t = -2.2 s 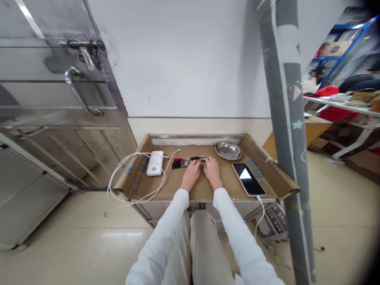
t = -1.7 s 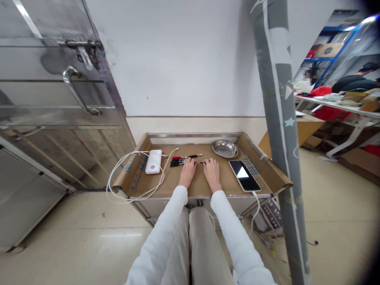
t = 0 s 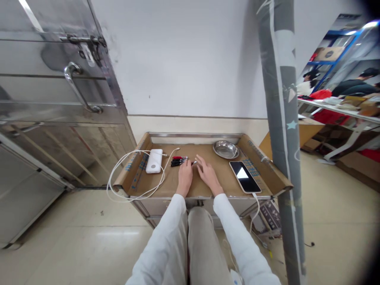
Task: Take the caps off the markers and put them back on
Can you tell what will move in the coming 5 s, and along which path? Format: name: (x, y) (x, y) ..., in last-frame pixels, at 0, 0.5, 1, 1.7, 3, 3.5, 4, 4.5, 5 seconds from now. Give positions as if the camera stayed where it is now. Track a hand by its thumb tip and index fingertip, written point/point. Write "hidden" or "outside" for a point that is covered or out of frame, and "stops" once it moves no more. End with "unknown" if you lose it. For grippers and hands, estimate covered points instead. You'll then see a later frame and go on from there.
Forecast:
black marker: (191, 164) (179, 167) (178, 167) (178, 167) (194, 161) (192, 159) (189, 158) (193, 157) (194, 158)
left hand: (192, 165)/(193, 163) (183, 169)/(185, 165) (194, 169)/(196, 169) (194, 169)/(197, 169) (198, 161)/(196, 160) (192, 159)/(192, 157) (190, 159)/(192, 158) (189, 164)/(194, 159) (199, 171)/(204, 170)
right hand: (199, 166)/(196, 158) (202, 169)/(200, 162) (204, 171)/(202, 165) (204, 171)/(202, 165) (200, 164)/(197, 162) stops

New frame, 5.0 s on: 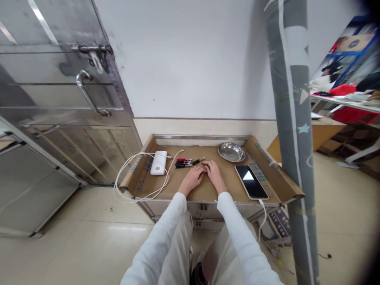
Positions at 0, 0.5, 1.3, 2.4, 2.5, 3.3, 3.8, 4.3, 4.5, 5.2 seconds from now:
black marker: (183, 166) (183, 166) (183, 167) (189, 167) (189, 167) (199, 167) (200, 165) stops
left hand: (203, 174)/(208, 173) (197, 166)/(196, 165) (188, 167)/(188, 163) (192, 167)/(190, 166) (192, 167)/(190, 166) (199, 169)/(199, 166) (199, 167)/(199, 161) (194, 165)/(195, 160) stops

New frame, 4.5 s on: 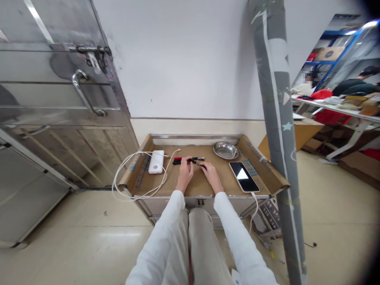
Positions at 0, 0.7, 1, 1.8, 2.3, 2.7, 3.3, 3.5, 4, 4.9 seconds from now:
left hand: (191, 162)/(192, 158) (192, 162)/(193, 156) (191, 162)/(192, 157) (192, 162)/(193, 159) (195, 166)/(198, 164) (198, 168)/(199, 168) (196, 165)/(198, 165) (195, 166)/(197, 166) (194, 163)/(196, 164) (194, 169)/(197, 166)

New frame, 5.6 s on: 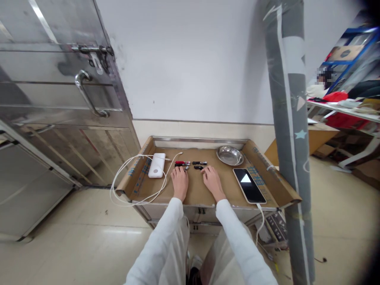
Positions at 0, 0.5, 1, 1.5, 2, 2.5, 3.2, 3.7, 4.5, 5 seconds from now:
black marker: (182, 168) (185, 168) (196, 166) (200, 170) stops
black marker: (182, 165) (182, 165) (182, 165) (182, 165) (182, 165) (182, 165) (182, 165) (182, 165) (183, 166) (190, 169)
left hand: (185, 171)/(183, 170) (189, 171)/(188, 170) (200, 167)/(198, 163) (190, 164)/(188, 161) (193, 166)/(192, 164) (190, 165)/(190, 163) (196, 171)/(199, 169) (197, 171)/(199, 171) (184, 171)/(187, 164) (189, 171)/(191, 170)
right hand: (206, 174)/(202, 173) (205, 173)/(200, 169) (203, 172)/(198, 168) (203, 172)/(200, 168) (208, 169)/(206, 167) (202, 171)/(201, 169) (203, 172)/(199, 171) (205, 172)/(202, 171) (204, 176)/(197, 173) (202, 174)/(199, 163)

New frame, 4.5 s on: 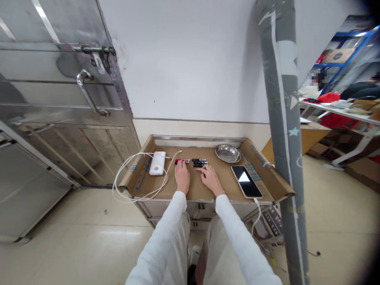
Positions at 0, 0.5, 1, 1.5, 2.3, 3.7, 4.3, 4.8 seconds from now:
black marker: (182, 163) (189, 166) (200, 163) (198, 165) stops
red marker: (182, 160) (182, 160) (182, 160) (182, 160) (182, 160) (197, 168) (195, 162) (199, 174)
left hand: (184, 168)/(187, 161) (189, 169)/(190, 167) (199, 162)/(198, 157) (187, 163)/(188, 160) (193, 170)/(196, 168) (197, 170)/(198, 168) (193, 161)/(191, 157) (199, 176)/(199, 174)
right hand: (203, 173)/(196, 170) (201, 170)/(198, 160) (203, 169)/(200, 161) (204, 169)/(200, 166) (202, 171)/(198, 167) (204, 171)/(200, 160) (203, 170)/(200, 164) (205, 169)/(201, 165)

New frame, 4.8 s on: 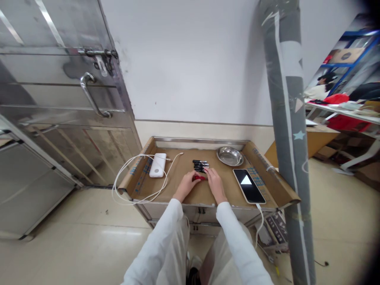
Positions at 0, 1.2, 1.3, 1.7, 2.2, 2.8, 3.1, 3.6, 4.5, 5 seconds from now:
red marker: (199, 177) (201, 173) (201, 173) (201, 173) (201, 173) (201, 173) (201, 173) (200, 173) (201, 168) (207, 166)
left hand: (200, 179)/(200, 177) (196, 174)/(196, 173) (193, 172)/(193, 171) (186, 171)/(185, 165) (187, 171)/(185, 165) (196, 175)/(199, 174) (197, 174)/(199, 174) (198, 175)/(198, 175) (199, 168)/(201, 164) (204, 175)/(203, 172)
right hand: (206, 172)/(202, 168) (208, 174)/(205, 170) (210, 174)/(209, 167) (212, 174)/(212, 167) (211, 175)/(209, 166) (209, 175)/(205, 173) (208, 174)/(204, 173) (205, 176)/(204, 175) (203, 169)/(200, 167) (211, 167)/(209, 165)

